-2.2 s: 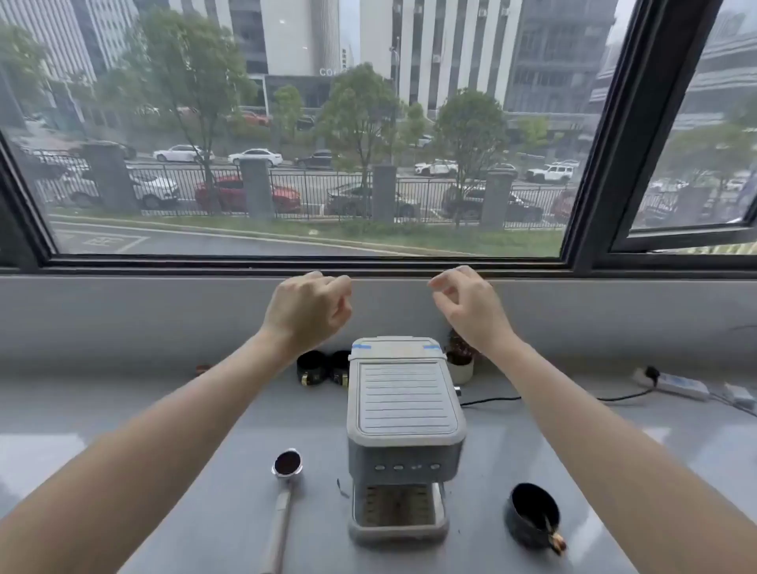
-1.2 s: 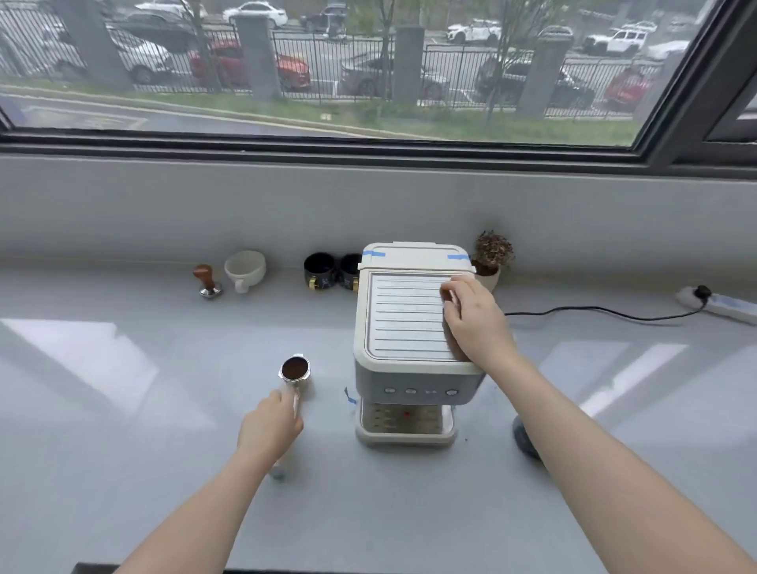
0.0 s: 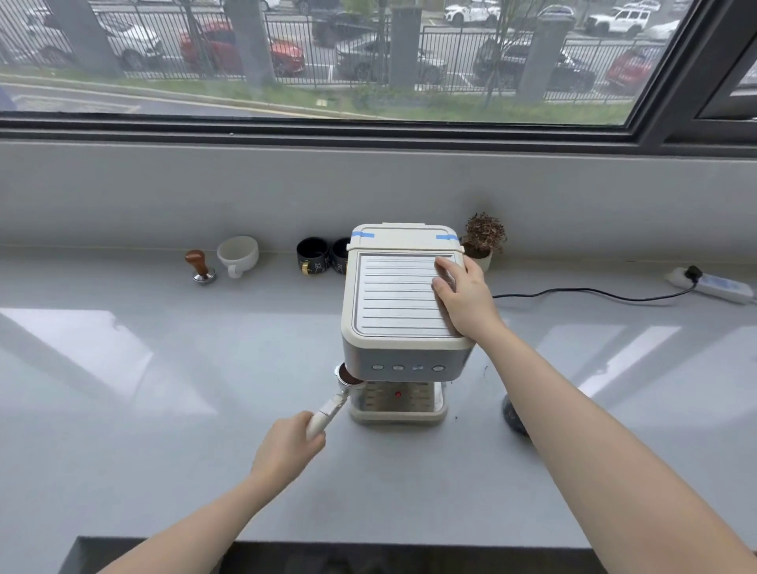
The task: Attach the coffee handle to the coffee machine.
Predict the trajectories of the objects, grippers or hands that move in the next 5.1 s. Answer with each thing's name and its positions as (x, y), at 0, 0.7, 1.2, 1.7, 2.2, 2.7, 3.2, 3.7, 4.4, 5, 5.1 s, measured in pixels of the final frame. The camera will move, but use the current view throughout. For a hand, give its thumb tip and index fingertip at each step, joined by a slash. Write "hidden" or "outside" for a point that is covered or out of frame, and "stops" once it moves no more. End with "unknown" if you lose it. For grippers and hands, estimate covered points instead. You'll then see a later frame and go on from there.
portafilter with cream handle: (328, 411) (359, 395) (369, 400) (359, 394) (347, 384) (342, 376) (349, 384) (357, 391) (376, 403) (396, 403) (396, 403)
left hand: (314, 434)/(312, 439) (354, 409)/(356, 412) (359, 419)/(359, 426) (358, 407)/(365, 411) (349, 396)/(350, 401) (343, 389)/(340, 391) (352, 397)/(354, 398) (360, 405)/(370, 396) (388, 416)/(383, 427) (408, 413)/(404, 433) (407, 410)/(404, 433)

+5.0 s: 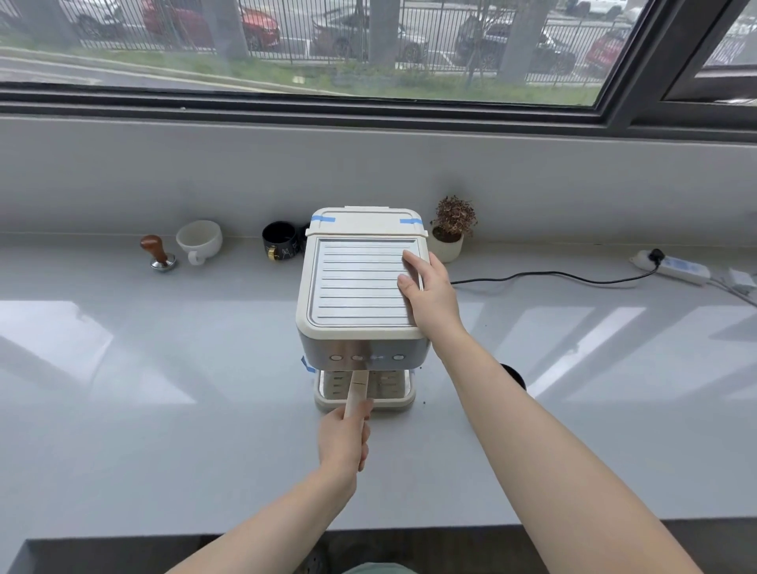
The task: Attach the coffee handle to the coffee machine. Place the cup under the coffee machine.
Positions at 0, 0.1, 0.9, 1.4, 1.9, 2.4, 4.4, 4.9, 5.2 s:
black cup with gold handle: (511, 380) (511, 380) (511, 380) (511, 380) (511, 380) (502, 390) (368, 388) (355, 384) (353, 381)
left hand: (369, 401)/(364, 422) (368, 398)/(364, 422) (374, 398)/(378, 426) (376, 401)/(376, 423) (342, 439)/(355, 453) (423, 447)/(429, 438) unknown
right hand: (402, 273)/(406, 251) (402, 273)/(406, 252) (406, 273)/(399, 257) (405, 274)/(399, 258) (421, 298)/(408, 288) (520, 410)/(515, 396) (379, 409)/(381, 382) (365, 396)/(374, 383) (368, 388)/(376, 376)

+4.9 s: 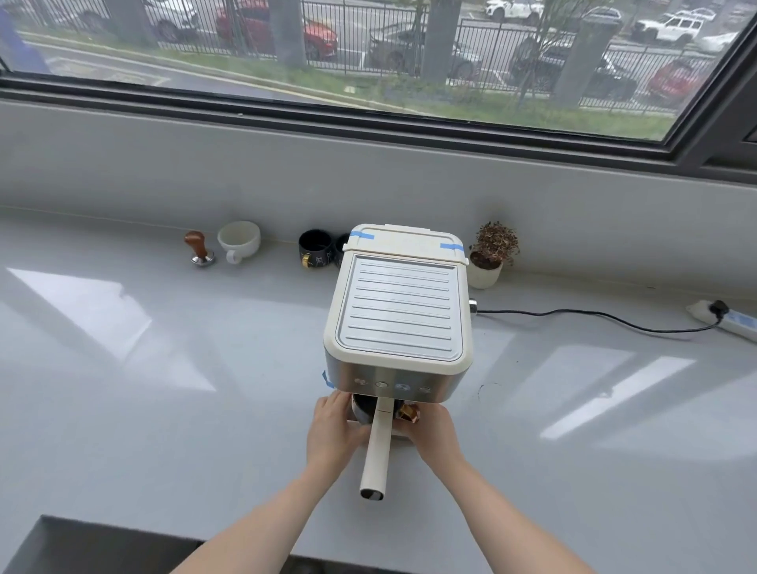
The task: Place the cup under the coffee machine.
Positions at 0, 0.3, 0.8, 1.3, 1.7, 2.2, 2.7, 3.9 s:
left hand: (377, 422)/(364, 407) (377, 414)/(360, 405) (375, 406)/(356, 409) (353, 405)/(349, 387) (335, 390)/(317, 333) (359, 399)/(338, 313) (360, 389)/(339, 315) (356, 390)/(337, 317)
right hand: (383, 423)/(394, 410) (387, 414)/(396, 402) (389, 407)/(402, 394) (406, 406)/(414, 386) (437, 404)/(434, 399) (425, 389)/(475, 332) (399, 386)/(462, 337) (461, 397)/(457, 347)

